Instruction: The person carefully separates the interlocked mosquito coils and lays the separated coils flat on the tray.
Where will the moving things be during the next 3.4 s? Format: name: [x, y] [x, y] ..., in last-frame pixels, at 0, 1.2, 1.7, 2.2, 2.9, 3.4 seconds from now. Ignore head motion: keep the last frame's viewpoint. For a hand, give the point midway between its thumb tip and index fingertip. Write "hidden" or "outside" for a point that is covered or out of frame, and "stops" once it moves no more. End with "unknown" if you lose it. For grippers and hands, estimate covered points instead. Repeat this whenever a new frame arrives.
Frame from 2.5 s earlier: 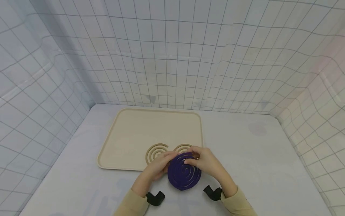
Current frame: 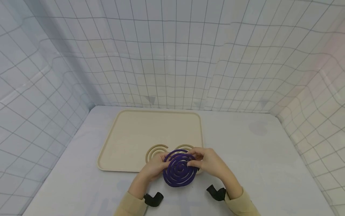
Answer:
purple mosquito coil: [180, 169] [180, 163] [182, 169] [177, 161] [178, 158] [168, 149]
purple mosquito coil: [181, 168] [182, 162] [183, 167] [179, 159] [182, 156] [188, 144]
left hand: [172, 162] [171, 156] [172, 157] [166, 155] [167, 154] [157, 148]
right hand: [181, 160] [186, 157] [185, 157] [184, 157] [187, 155] [191, 147]

